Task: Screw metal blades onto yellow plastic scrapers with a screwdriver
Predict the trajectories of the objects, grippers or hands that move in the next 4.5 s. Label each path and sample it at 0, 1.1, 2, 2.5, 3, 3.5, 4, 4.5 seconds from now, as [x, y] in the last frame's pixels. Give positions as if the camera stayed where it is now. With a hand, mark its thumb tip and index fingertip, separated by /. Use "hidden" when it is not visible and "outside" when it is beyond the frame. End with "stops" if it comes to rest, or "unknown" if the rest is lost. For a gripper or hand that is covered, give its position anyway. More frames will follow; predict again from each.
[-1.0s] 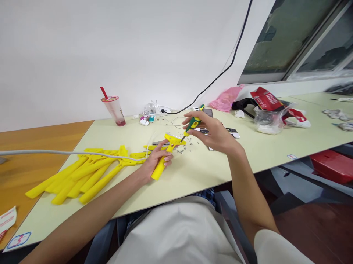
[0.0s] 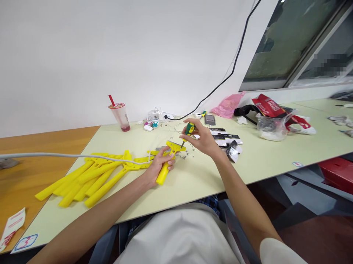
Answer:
right hand: [181, 136]/[183, 123] [186, 133]/[186, 116] [185, 134]/[185, 119] [183, 134]/[185, 120] [182, 134]/[185, 119] [181, 136]/[186, 124] [182, 137]/[188, 123] [183, 137]/[184, 122]

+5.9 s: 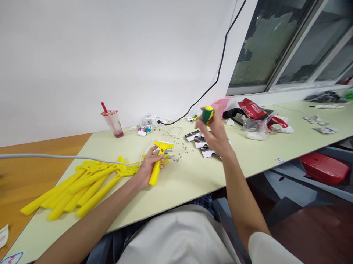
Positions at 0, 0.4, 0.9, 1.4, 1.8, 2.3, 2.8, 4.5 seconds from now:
green and yellow screwdriver: [206, 116] [229, 137] [225, 139] [228, 132] [214, 121] [191, 133] [187, 135] [196, 129]
yellow scraper with blade: [158, 162] [160, 162] [160, 162] [157, 150] [163, 107] [140, 93] [161, 108] [168, 153]
black and white card sleeve: [221, 152] [221, 152] [222, 154] [214, 143] [193, 118] [168, 131] [159, 134] [169, 137]
left hand: [165, 155]/[160, 146] [165, 159]/[163, 146] [164, 159]/[161, 147] [164, 145]/[160, 137] [169, 93]/[168, 93] [144, 81]/[139, 76] [167, 100]/[158, 99] [168, 138]/[169, 139]
right hand: [197, 121]/[200, 111] [223, 143]/[229, 141] [220, 151]/[224, 144] [216, 139]/[228, 139] [203, 121]/[207, 125] [183, 136]/[189, 138] [176, 139]/[186, 140] [184, 131]/[186, 132]

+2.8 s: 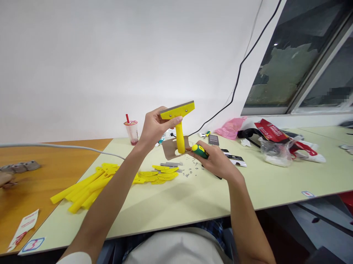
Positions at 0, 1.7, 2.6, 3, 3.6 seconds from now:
green and yellow screwdriver: [200, 151] [209, 147] [208, 146] [213, 142] [206, 146]
yellow scraper with blade: [179, 125] [180, 166] [188, 162] [189, 159] [187, 149]
black and white card sleeve: [175, 147] [184, 151] [185, 152] [188, 143] [186, 126]
left hand: [185, 119]/[177, 118] [182, 151]/[183, 152] [195, 144]/[173, 149] [190, 145]/[185, 146] [188, 125]/[180, 117]
right hand: [189, 154]/[198, 156] [197, 147]/[198, 148] [197, 147]/[201, 148] [201, 140]/[204, 139] [191, 146]/[190, 148]

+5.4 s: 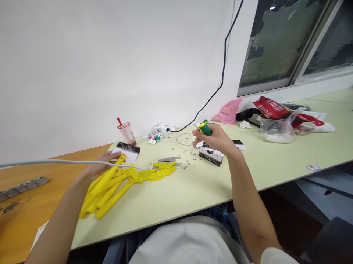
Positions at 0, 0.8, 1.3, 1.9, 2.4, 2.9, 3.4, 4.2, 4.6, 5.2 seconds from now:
green and yellow screwdriver: [205, 129] [208, 138] [208, 144] [198, 142] [173, 161] [175, 149] [184, 137] [182, 141] [178, 146] [175, 156]
yellow scraper with blade: [119, 161] [143, 156] stops
black and white card sleeve: [127, 150] [144, 146] stops
yellow plastic scraper handle: hidden hidden hidden [111, 207] [156, 177] [152, 146] [162, 155] [158, 159] [159, 159] [149, 155]
small yellow clamp plate: hidden hidden hidden hidden hidden [168, 150] [177, 136] [172, 144] [173, 154] [159, 144]
left hand: [124, 153]/[124, 157] [143, 148]/[138, 150] [128, 175]/[122, 173] [107, 212]/[115, 196] [162, 178]/[160, 176] [158, 142]/[154, 141] [165, 146]/[163, 146] [168, 148]/[167, 150] [171, 152]/[167, 152] [158, 146]/[152, 145]
right hand: [191, 131]/[196, 139] [201, 146]/[211, 145] [202, 149]/[209, 151] [187, 145]/[194, 148] [172, 166]/[173, 165] [170, 155]/[167, 149] [174, 137]/[176, 139] [170, 144]/[177, 145] [165, 147]/[178, 152] [173, 161]/[176, 159]

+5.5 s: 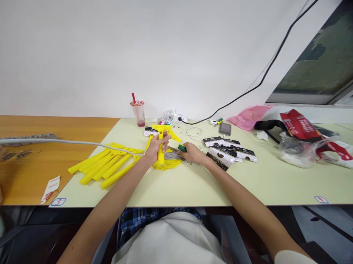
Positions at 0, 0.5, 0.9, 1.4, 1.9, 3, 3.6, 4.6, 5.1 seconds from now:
green and yellow screwdriver: [183, 148] [201, 135] [196, 137] [194, 138] [192, 138] [189, 141] [189, 141] [190, 145] [190, 145]
yellow plastic scraper handle: [161, 143] [167, 149] [169, 153] [169, 152] [171, 154] [169, 157] [168, 158] [167, 165] [169, 166]
small yellow clamp plate: [174, 136] [183, 148] [185, 153] [184, 151] [185, 151] [176, 146] [179, 148] [187, 153] [183, 151]
grey metal blade: [174, 150] [185, 126] [177, 135] [177, 135] [176, 135] [171, 139] [173, 137] hidden hidden
left hand: [174, 138]/[167, 135] [182, 149]/[177, 142] [184, 155]/[180, 147] [185, 152]/[179, 146] [186, 151]/[180, 147] [179, 141]/[175, 143] [180, 139]/[178, 145] [187, 155]/[182, 159] [188, 154]/[183, 159]
right hand: [178, 152]/[184, 152] [189, 129]/[192, 136] [183, 137]/[188, 140] [181, 137]/[188, 141] [181, 137]/[184, 139] [177, 140]/[182, 146] [177, 141]/[182, 144] [178, 147]/[184, 150] [178, 147]/[184, 149]

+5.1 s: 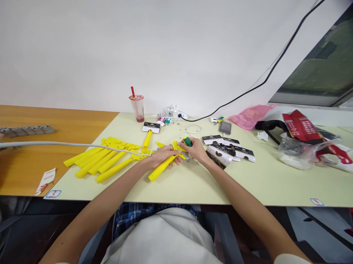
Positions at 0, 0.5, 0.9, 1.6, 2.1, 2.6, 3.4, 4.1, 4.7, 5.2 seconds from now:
left hand: [185, 151]/[180, 155] [184, 150]/[180, 154] [184, 148]/[181, 152] stops

